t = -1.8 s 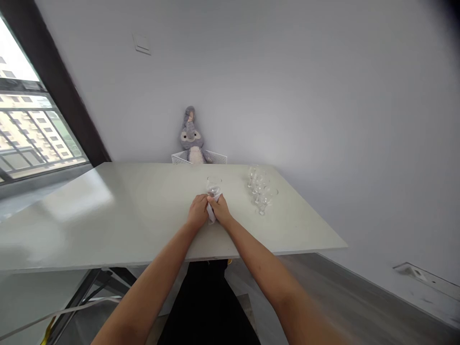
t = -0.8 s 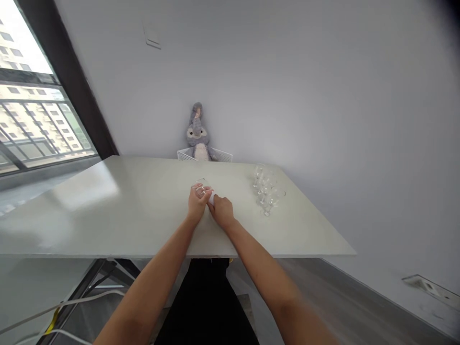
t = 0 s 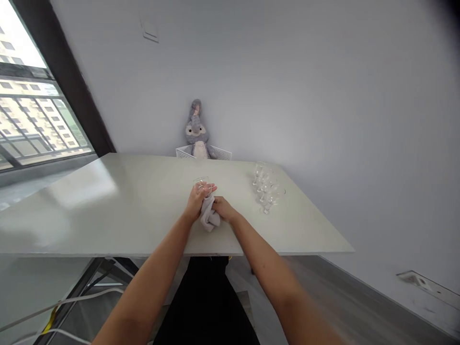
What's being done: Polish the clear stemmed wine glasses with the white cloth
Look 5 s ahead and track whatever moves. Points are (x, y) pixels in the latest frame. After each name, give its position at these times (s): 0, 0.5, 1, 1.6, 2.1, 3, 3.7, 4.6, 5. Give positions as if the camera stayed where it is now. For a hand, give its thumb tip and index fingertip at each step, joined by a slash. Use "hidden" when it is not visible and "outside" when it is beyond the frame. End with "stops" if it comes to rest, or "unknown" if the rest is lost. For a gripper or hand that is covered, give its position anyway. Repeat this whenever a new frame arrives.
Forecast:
white cloth: (209, 214) (207, 217) (218, 222) (210, 212) (206, 211) (213, 208) (216, 208) (235, 229) (217, 230)
clear stemmed wine glass: (203, 189) (194, 187) (203, 187) (191, 184) (182, 184) (235, 181) (285, 212) stops
left hand: (207, 188)/(206, 184) (200, 183)/(193, 182) (202, 185)/(204, 182) (189, 181)/(189, 180) (182, 181)/(177, 179) (207, 189)/(208, 182) (212, 193)/(214, 195) (226, 223)/(235, 224) (209, 224)/(214, 231)
right hand: (206, 203)/(206, 208) (210, 203)/(209, 199) (210, 206)/(207, 205) (211, 198)/(207, 201) (218, 202)/(218, 198) (226, 190)/(225, 187) (272, 221)/(271, 218) (271, 222)/(277, 217) (270, 224)/(270, 222)

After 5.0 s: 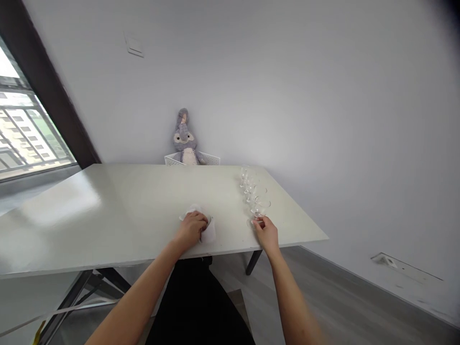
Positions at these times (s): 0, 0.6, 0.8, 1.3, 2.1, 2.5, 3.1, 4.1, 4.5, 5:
white cloth: (206, 229) (214, 230) (214, 229) (195, 225) stops
clear stemmed wine glass: (262, 208) (238, 199) (214, 190) (174, 174) stops
clear stemmed wine glass: (256, 198) (256, 198) (256, 198) (255, 199) (209, 191) (185, 193) (184, 193) (177, 183) stops
clear stemmed wine glass: (251, 191) (251, 191) (251, 191) (251, 191) (251, 191) (248, 191) (231, 189) (186, 179) (183, 177) (183, 177)
left hand: (199, 227)/(204, 233) (210, 227)/(208, 227) (209, 226)/(207, 221) (205, 222)/(202, 221) (204, 223)/(201, 224) (204, 222)/(201, 223) (185, 208)/(181, 205) (180, 196)/(179, 196) (176, 195)/(174, 192) (177, 199)/(173, 190)
right hand: (255, 221)/(256, 220) (235, 213)/(234, 214) (214, 201)/(213, 202) (251, 213)/(253, 209) (207, 205)/(208, 196) (248, 203)/(250, 200) (230, 200)/(233, 193) (190, 195)/(192, 187) (202, 194)/(205, 188) (243, 187)/(248, 183)

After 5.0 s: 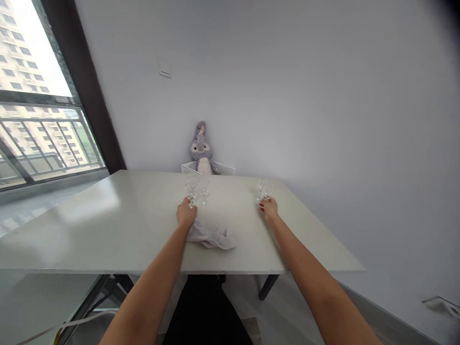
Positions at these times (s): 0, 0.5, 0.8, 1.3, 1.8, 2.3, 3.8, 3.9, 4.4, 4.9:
white cloth: (211, 236) (211, 236) (211, 236) (211, 236) (211, 236) (211, 236) (285, 208) (300, 207) (265, 190) (218, 209)
clear stemmed wine glass: (263, 196) (221, 196) (204, 195) (205, 192) (206, 195) stops
clear stemmed wine glass: (261, 187) (261, 187) (261, 187) (261, 187) (249, 191) (237, 194) (199, 202) stops
left hand: (193, 207)/(190, 198) (192, 205)/(193, 205) (192, 205)/(192, 205) (193, 204)/(193, 204) (188, 207)/(189, 201) (182, 210)/(184, 204) (181, 209)/(180, 205) stops
right hand: (261, 199)/(266, 196) (217, 205)/(218, 203) (201, 205)/(202, 203) (203, 201)/(204, 198) unknown

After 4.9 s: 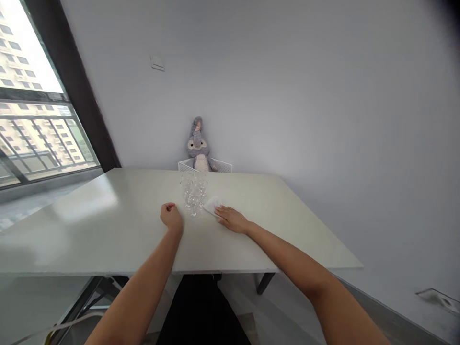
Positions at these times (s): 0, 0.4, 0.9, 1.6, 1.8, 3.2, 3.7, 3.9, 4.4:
white cloth: (213, 207) (221, 246) (240, 255) (234, 248) (242, 259) (246, 191) (231, 216) (232, 217) (227, 225)
clear stemmed wine glass: (194, 200) (194, 200) (194, 200) (194, 200) (194, 200) (227, 200) (227, 208) stops
left hand: (174, 209)/(174, 205) (170, 209)/(165, 203) (224, 245)/(225, 246) (213, 226)/(215, 232) (226, 219)/(227, 221) (221, 196)/(224, 193) (228, 206)/(227, 197) (229, 206)/(230, 199) (223, 202)/(229, 201)
right hand: (218, 220)/(214, 212) (237, 284)/(226, 258) (252, 251)/(244, 240) (265, 251)/(257, 259) (256, 239)/(239, 243) (249, 201)/(245, 192) (230, 218)/(226, 211) (230, 216)/(228, 216) (228, 220)/(228, 217)

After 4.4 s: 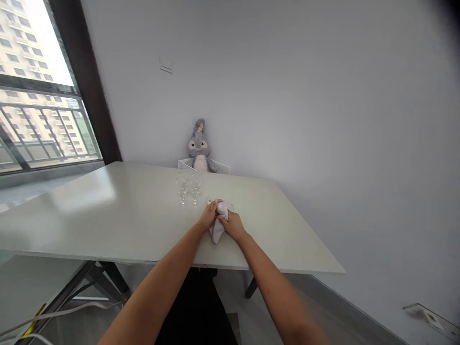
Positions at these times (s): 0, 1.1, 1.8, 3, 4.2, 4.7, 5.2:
white cloth: (219, 223) (224, 220) (227, 218) (222, 194) (205, 194) stops
clear stemmed wine glass: (223, 208) (228, 206) (233, 205) (227, 208) (237, 183) (242, 182) (245, 181)
left hand: (217, 200)/(223, 201) (221, 202)/(225, 198) (220, 207)/(224, 199) (221, 226)/(221, 225) (224, 196)/(228, 191) (221, 204)/(223, 198) (195, 197)/(194, 198)
right hand: (220, 218)/(220, 215) (226, 212)/(224, 209) (230, 209)/(230, 208) (222, 211)/(223, 212) (224, 189)/(222, 191) unknown

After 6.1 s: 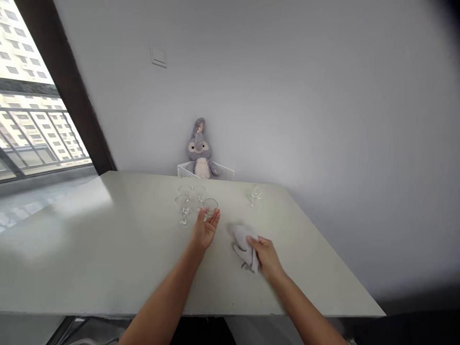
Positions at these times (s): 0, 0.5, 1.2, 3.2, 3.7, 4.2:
white cloth: (244, 245) (236, 233) (241, 231) (256, 231) (227, 261) (227, 261)
clear stemmed wine glass: (210, 210) (227, 220) (236, 227) (249, 228) (232, 209) (260, 203)
left hand: (202, 208)/(208, 210) (226, 220)/(224, 212) (230, 222)/(237, 219) (238, 242)/(240, 234) (225, 222)/(224, 220) (220, 222)/(218, 213)
right hand: (248, 236)/(246, 244) (229, 238)/(227, 219) (235, 240)/(232, 235) (268, 216)/(255, 218) (238, 228)/(237, 223) (259, 210)/(259, 208)

